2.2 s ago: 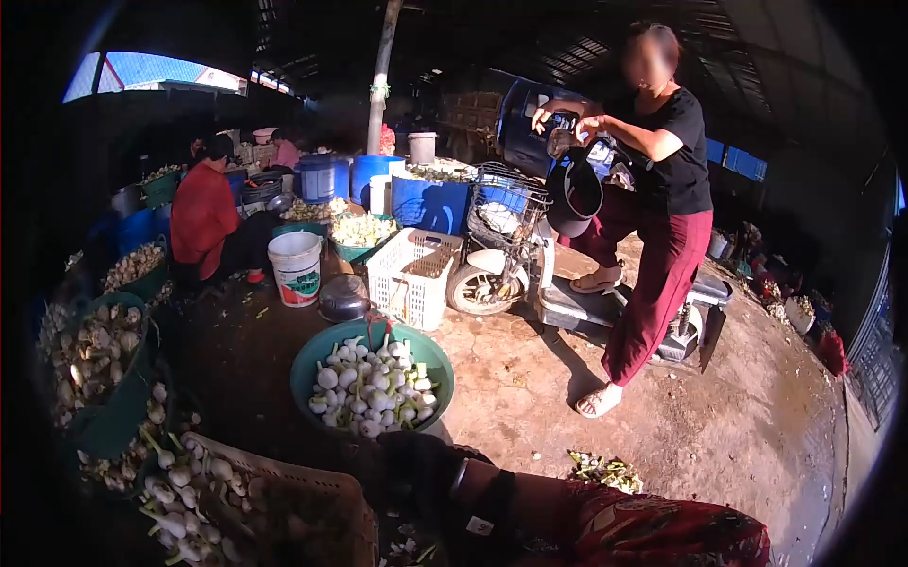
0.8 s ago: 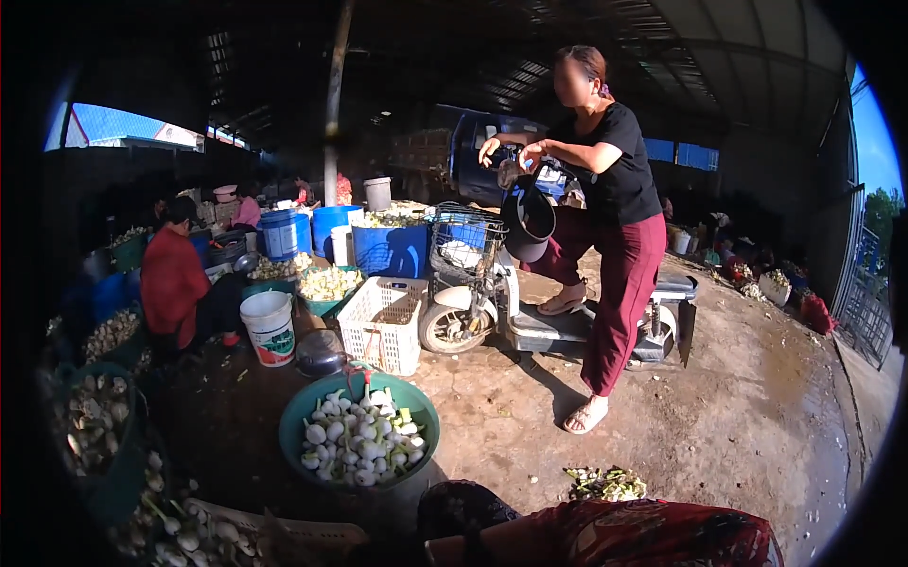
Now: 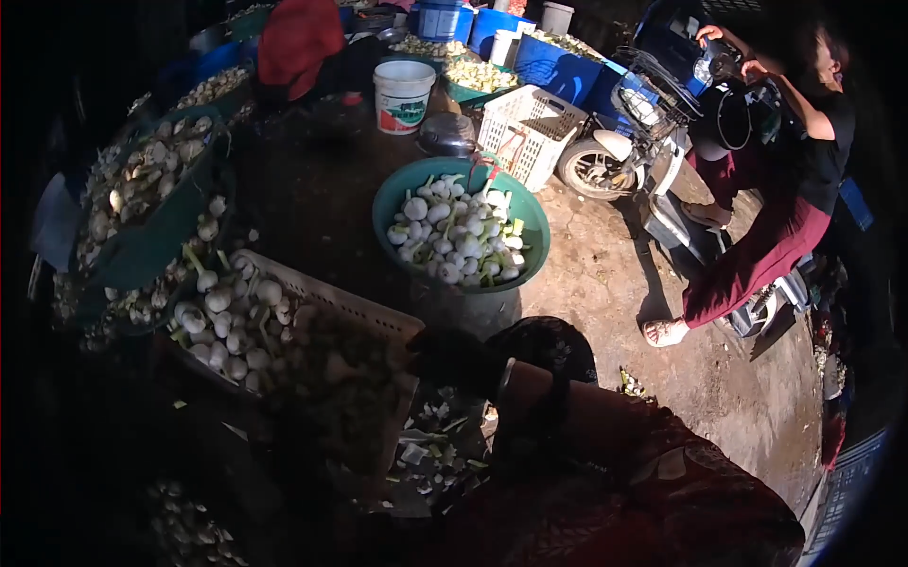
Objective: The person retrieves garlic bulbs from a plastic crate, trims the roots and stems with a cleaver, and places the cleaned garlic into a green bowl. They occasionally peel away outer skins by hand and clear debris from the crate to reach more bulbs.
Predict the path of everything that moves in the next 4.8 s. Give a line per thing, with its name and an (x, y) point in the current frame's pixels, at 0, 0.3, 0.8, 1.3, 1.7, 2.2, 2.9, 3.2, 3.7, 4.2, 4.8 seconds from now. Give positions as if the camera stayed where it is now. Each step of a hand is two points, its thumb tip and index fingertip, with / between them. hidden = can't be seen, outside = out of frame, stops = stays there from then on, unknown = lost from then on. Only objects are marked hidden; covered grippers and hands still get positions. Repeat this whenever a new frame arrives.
steel cleaver: hidden (175, 437) (200, 437) (400, 390) (450, 407) (372, 419) (415, 431) (399, 428) (413, 423) (351, 411) (406, 428)
white garlic bulb with green stem: hidden (334, 370) (323, 355) (383, 367) (412, 396) (410, 410) (393, 414) (398, 419) (401, 404) (406, 411) (398, 410)
left hand: (292, 407)/(282, 390) (262, 432)/(257, 422) (281, 443)/(273, 437) (380, 436)/(360, 424) (402, 457)/(388, 445) (365, 466)/(346, 456) (375, 481)/(368, 471) (353, 474)/(345, 457) (380, 468)/(376, 464) (349, 465)/(333, 454) (373, 471)/(362, 462)
right hand: (414, 366)/(408, 348) (356, 358)/(343, 352) (319, 367)/(319, 346) (393, 402)/(372, 349) (436, 387)/(391, 377) (414, 454)/(383, 383) (407, 459)/(380, 396) (413, 466)/(389, 433) (407, 444)/(389, 389) (410, 456)/(394, 387) (414, 436)/(388, 390)

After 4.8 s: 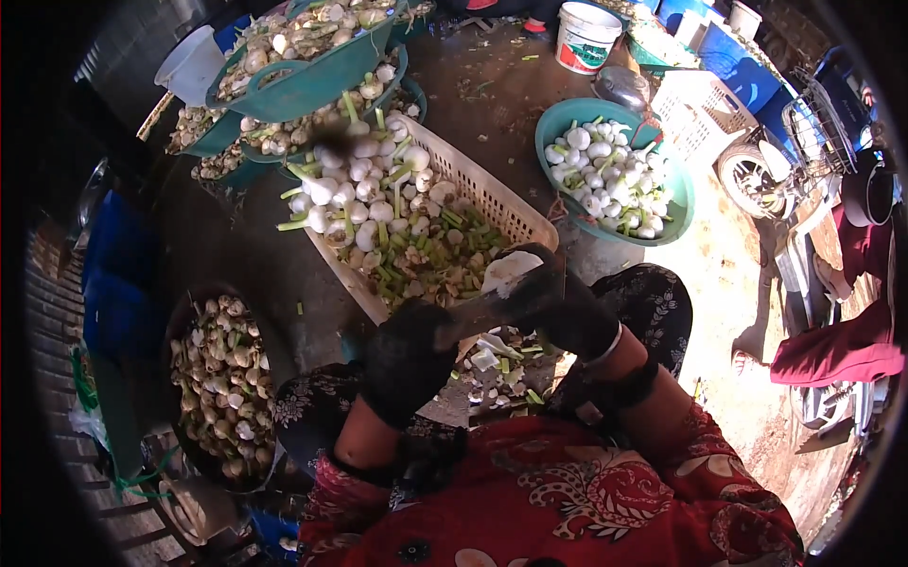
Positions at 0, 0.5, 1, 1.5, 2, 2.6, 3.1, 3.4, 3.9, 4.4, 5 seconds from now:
steel cleaver: (508, 302) (436, 276) (416, 261) (326, 238) (308, 282) (349, 277) (514, 287) (541, 307) (469, 286) (450, 274) (439, 276)
white garlic bulb with green stem: (512, 275) (520, 284) (517, 261) (655, 158) hidden hidden hidden hidden hidden hidden hidden
white garlic bulb with green stem: hidden hidden hidden hidden (431, 188) (426, 181) (505, 256) (520, 274) (521, 288) (519, 280) (533, 268)
left hand: (454, 331)/(448, 318) (413, 332)/(401, 311) (459, 317)/(459, 313) (387, 300)/(383, 292) (379, 303)/(367, 294) (385, 300)/(379, 297) (457, 314)/(452, 300) (470, 338)/(467, 316) (434, 329)/(428, 316) (430, 322)/(423, 311) (466, 329)/(465, 330)
right hand: (514, 309)/(508, 257) (519, 320)/(506, 259) (532, 254)/(515, 227) (660, 148)/(635, 144) (433, 169)/(435, 174) (419, 189)/(417, 175) (495, 298)/(495, 244) (522, 322)/(512, 263) (502, 334)/(511, 263) (502, 323)/(522, 252) (540, 273)/(525, 240)

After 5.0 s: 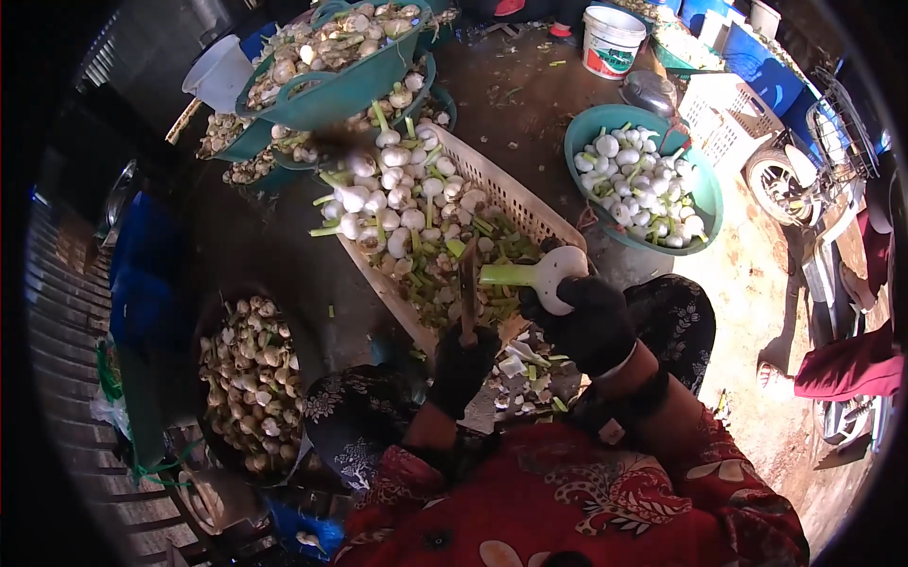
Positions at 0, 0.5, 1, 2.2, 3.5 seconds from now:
steel cleaver: (468, 283) (360, 263) (383, 312) (517, 293) (517, 284)
white garlic bulb with green stem: hidden hidden hidden (506, 268) (527, 256)
left hand: (493, 335)/(492, 337) (419, 310)/(412, 304) (420, 315)/(420, 322) (460, 327)/(460, 313) (478, 327)/(469, 311)
right hand: (565, 284)/(552, 250) (533, 190)/(532, 196) (451, 198)/(456, 184) (505, 307)/(490, 248) (526, 293)/(520, 246)

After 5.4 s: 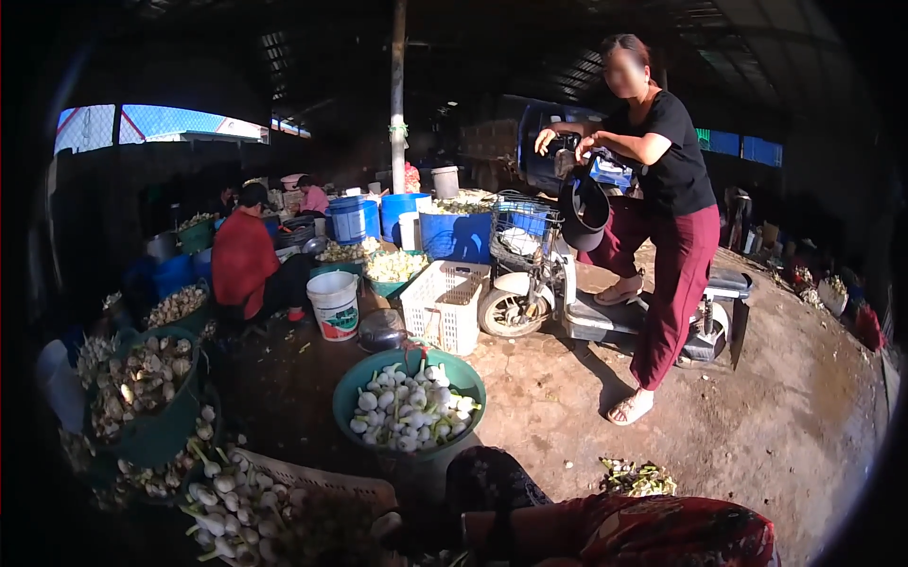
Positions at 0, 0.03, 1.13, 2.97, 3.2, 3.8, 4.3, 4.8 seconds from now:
steel cleaver: hidden hidden (404, 547) outside outside (284, 564) (367, 536) (323, 559)
white garlic bulb with green stem: hidden hidden hidden hidden (270, 500) (295, 505) (346, 532) (353, 538)
left hand: (372, 560)/(347, 550) (372, 560)/(347, 550) outside outside outside outside outside outside
right hand: (396, 512)/(387, 517) (395, 513)/(387, 518) (387, 553)/(369, 538) (318, 482)/(321, 486) (268, 506)/(274, 499) (301, 512)/(288, 504) (357, 549)/(333, 527) (358, 560)/(341, 541)

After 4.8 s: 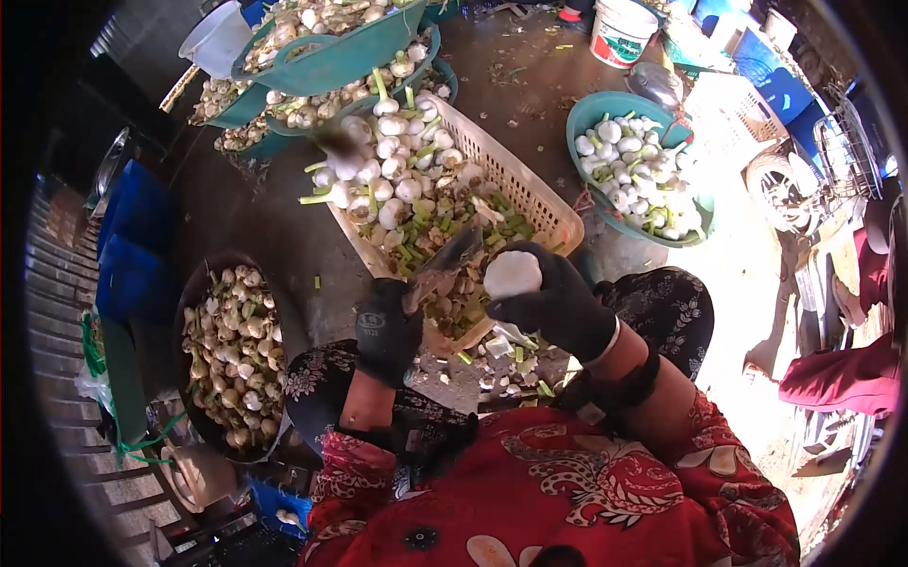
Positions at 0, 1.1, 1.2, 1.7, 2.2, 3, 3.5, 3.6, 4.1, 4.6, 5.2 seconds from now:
steel cleaver: (447, 264) (438, 236) (454, 241) (350, 234) (333, 258) (492, 261) (537, 305) (548, 307) (435, 284) (450, 273) (330, 227)
white garlic bulb with green stem: (512, 276) (549, 239) (543, 249) hidden hidden hidden hidden hidden hidden hidden hidden
white garlic bulb with green stem: hidden hidden hidden hidden (414, 197) (493, 234) (510, 271) (513, 273) (523, 276) (529, 276) hidden
left hand: (417, 306)/(409, 294) (462, 312)/(464, 297) (476, 314)/(475, 300) (414, 299)/(408, 288) (403, 298)/(393, 289) (443, 298)/(433, 284) (469, 327)/(459, 311) (465, 334)/(462, 309) (444, 327)/(438, 315) (462, 326)/(455, 323) (396, 279)/(387, 272)
right hand: (495, 311)/(492, 267) (533, 265)/(542, 214) (532, 260)/(536, 220) (616, 133)/(659, 95) (417, 213)/(426, 203) (492, 273)/(483, 218) (498, 317)/(502, 251) (500, 312)/(508, 253) (509, 327)/(521, 242) (535, 280)/(520, 248) (593, 167)/(582, 166)

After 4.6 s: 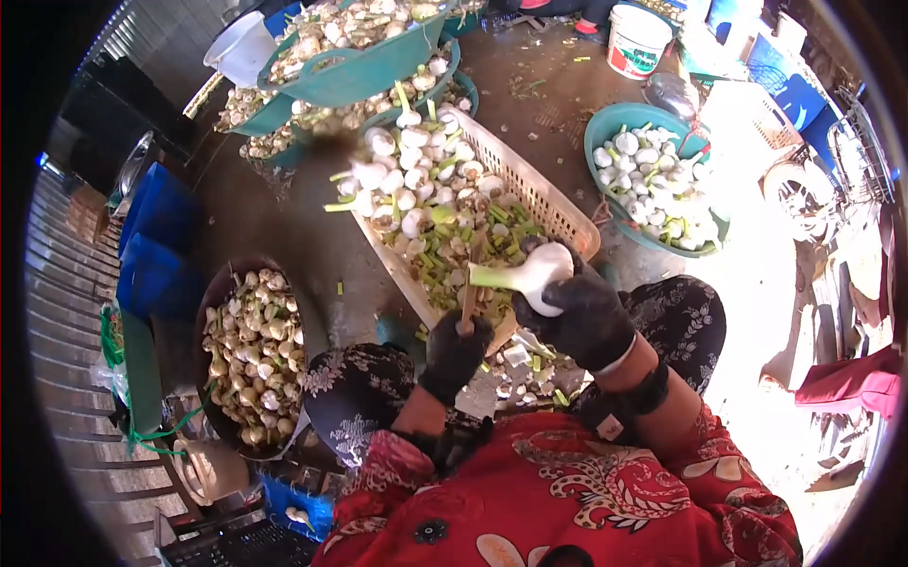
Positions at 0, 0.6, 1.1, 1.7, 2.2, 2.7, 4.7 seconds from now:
steel cleaver: (471, 276) (356, 229) (366, 276) (384, 301) (402, 273) (426, 240) (477, 251)
white garlic bulb with green stem: hidden hidden (480, 153) (459, 155) (488, 128) (535, 188) (556, 255)
left hand: (482, 327)/(475, 325) (419, 280)/(410, 273) (410, 282)/(410, 282) (427, 305)/(417, 294) (436, 284)/(426, 276) (453, 294)/(443, 284) (499, 313)/(495, 313)
right hand: (550, 280)/(536, 250) (609, 174)/(599, 173) (461, 162)/(473, 156) (454, 167)/(476, 146) (481, 135)/(495, 122) (536, 212)/(536, 160) (551, 287)/(544, 266)

